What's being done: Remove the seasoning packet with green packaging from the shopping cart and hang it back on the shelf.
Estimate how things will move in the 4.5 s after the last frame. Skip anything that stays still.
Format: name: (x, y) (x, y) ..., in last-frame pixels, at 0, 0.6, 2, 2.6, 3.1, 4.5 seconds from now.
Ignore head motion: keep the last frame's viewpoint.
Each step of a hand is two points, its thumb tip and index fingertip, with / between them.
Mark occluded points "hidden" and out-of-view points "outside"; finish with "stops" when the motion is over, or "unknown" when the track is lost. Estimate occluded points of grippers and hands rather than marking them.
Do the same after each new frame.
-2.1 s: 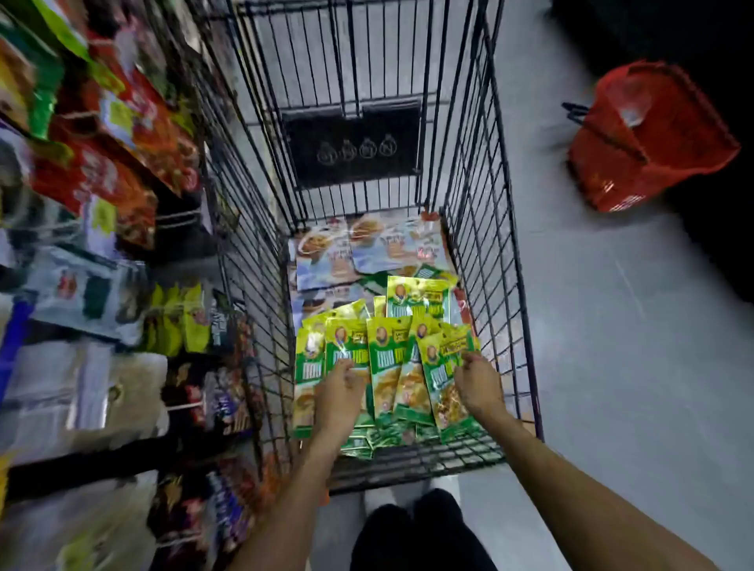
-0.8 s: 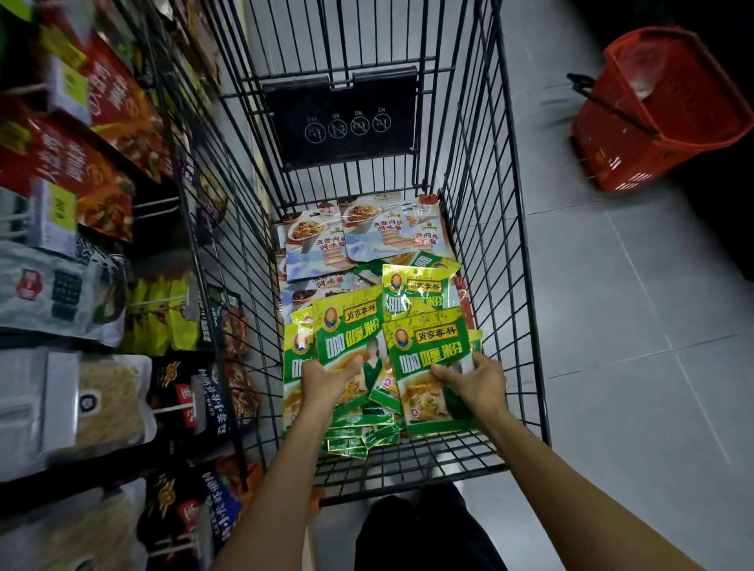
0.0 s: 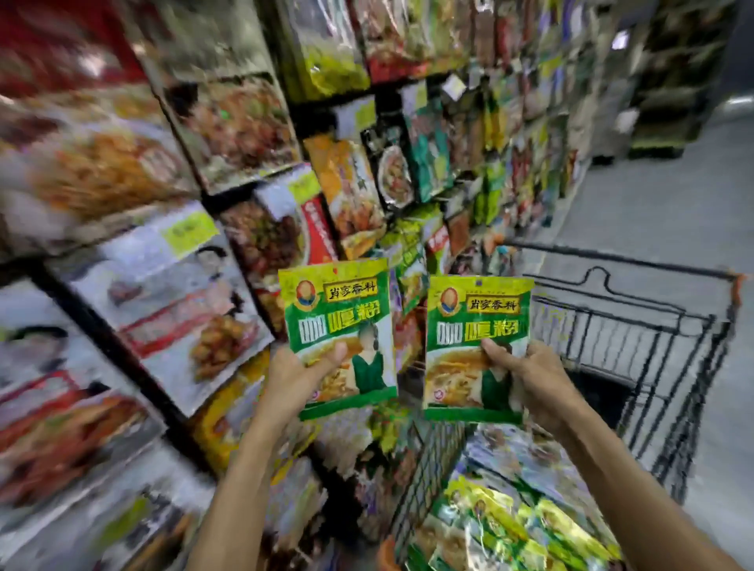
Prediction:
green curry powder packet: (476, 348) outside outside outside outside hidden
green curry powder packet: (339, 338) outside hidden hidden hidden outside
left hand: (350, 344)/(338, 349) outside unknown
right hand: (484, 340)/(501, 364) (54, 271)/(82, 294) outside outside outside outside

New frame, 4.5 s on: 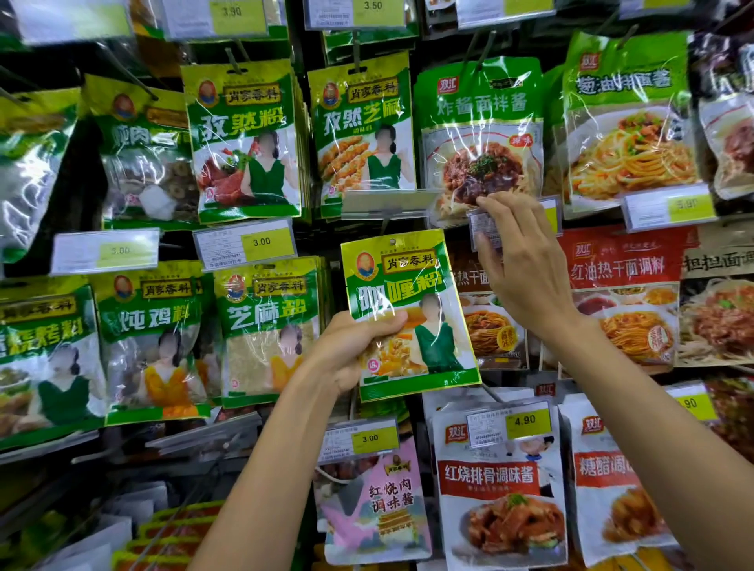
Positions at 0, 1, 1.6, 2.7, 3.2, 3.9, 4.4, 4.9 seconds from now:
green curry powder packet: (409, 313) (388, 305) hidden hidden hidden hidden hidden (435, 328)
green curry powder packet: hidden hidden hidden outside outside outside outside (603, 516)
left hand: (410, 324)/(401, 329) (375, 318)/(346, 322) outside outside outside outside outside (549, 493)/(533, 463)
right hand: (483, 229)/(489, 199) (500, 244)/(510, 206) outside outside unknown

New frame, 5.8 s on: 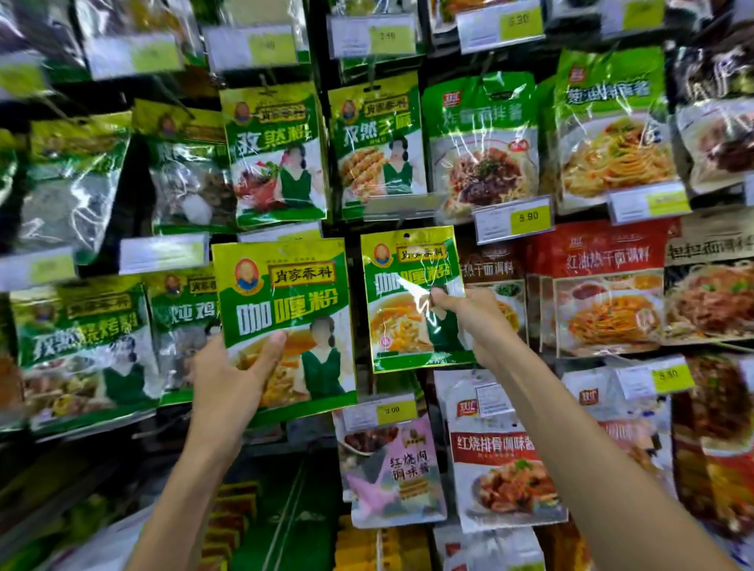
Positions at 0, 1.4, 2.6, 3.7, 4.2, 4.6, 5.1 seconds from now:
green curry powder packet: (285, 327) (324, 319) (408, 302) hidden hidden hidden hidden
left hand: (282, 332)/(274, 318) (322, 320)/(313, 314) (407, 302)/(398, 300) outside outside outside outside
right hand: (428, 290)/(434, 304) (420, 290)/(432, 298) (486, 234)/(492, 203) outside outside unknown

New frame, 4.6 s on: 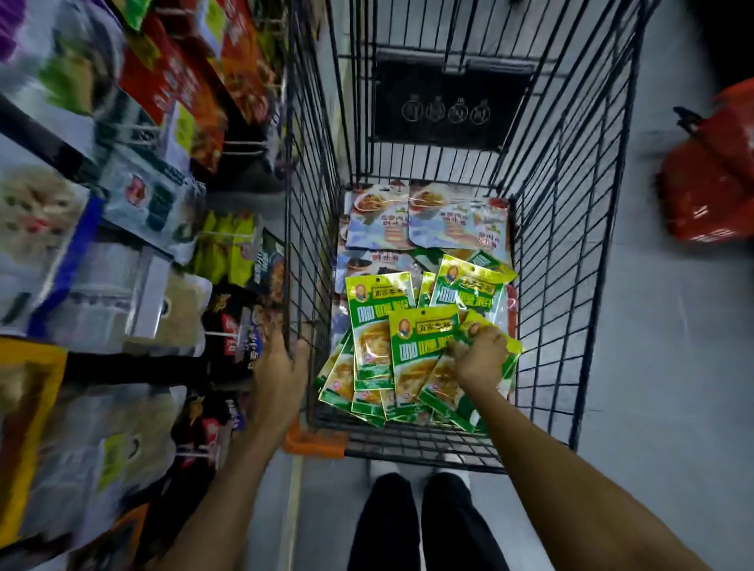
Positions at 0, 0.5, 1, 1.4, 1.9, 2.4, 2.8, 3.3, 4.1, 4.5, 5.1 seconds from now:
green curry powder packet: (468, 374) (445, 365) (438, 369) (384, 345) (297, 336) (277, 341) hidden hidden hidden hidden hidden
green curry powder packet: (421, 353) (421, 353) (421, 353) (412, 361) (405, 367) (430, 356) hidden hidden hidden hidden hidden
left hand: (297, 340)/(279, 328) (295, 335)/(287, 334) (292, 336)/(288, 331) (380, 350)/(370, 337) (304, 343)/(302, 331) (284, 346)/(278, 329) unknown
right hand: (450, 341)/(481, 336) (429, 354)/(478, 342) (443, 365)/(460, 361) (391, 340)/(400, 351) (408, 376)/(446, 349) (423, 358)/(435, 355) (332, 308)/(367, 312) unknown

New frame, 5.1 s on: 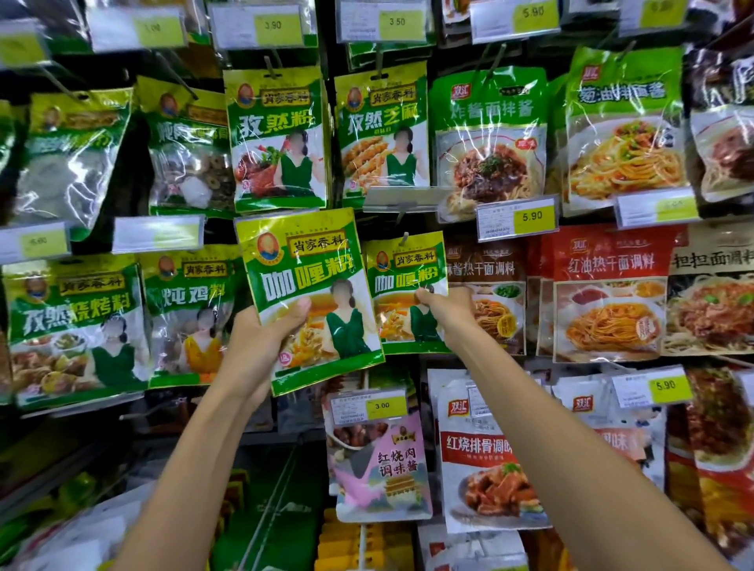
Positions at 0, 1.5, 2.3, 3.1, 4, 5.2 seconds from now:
green curry powder packet: (310, 299) (415, 301) (399, 294) hidden hidden hidden
left hand: (311, 303)/(310, 297) (407, 294)/(406, 307) (387, 313)/(362, 313) outside outside outside
right hand: (416, 288)/(435, 296) (494, 223)/(499, 196) (507, 255)/(520, 222) outside unknown

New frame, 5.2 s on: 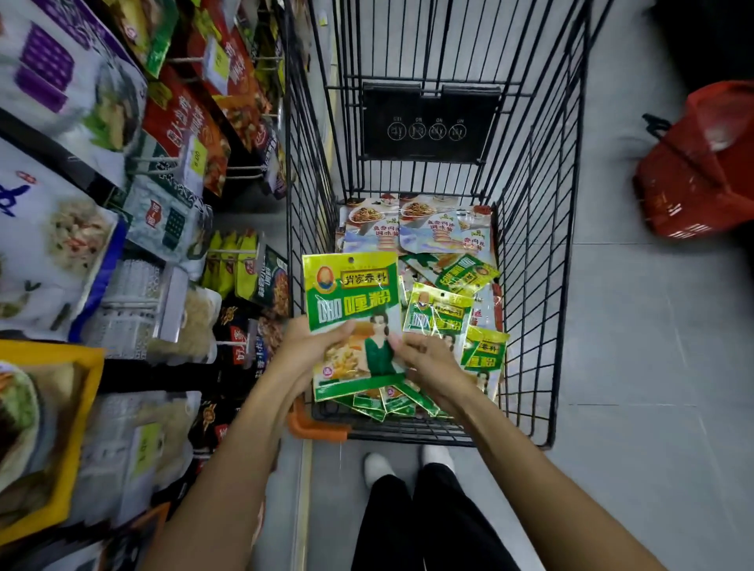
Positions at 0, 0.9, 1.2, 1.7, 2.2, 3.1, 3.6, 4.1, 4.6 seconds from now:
green curry powder packet: (353, 324) (293, 316) (23, 338) hidden hidden hidden hidden hidden hidden
green curry powder packet: (436, 324) (435, 308) (340, 205) hidden hidden hidden hidden hidden hidden
left hand: (359, 323)/(340, 315) (310, 325)/(294, 310) (57, 338)/(21, 325) unknown
right hand: (388, 340)/(381, 347) (426, 315)/(449, 309) (344, 227)/(360, 232) unknown

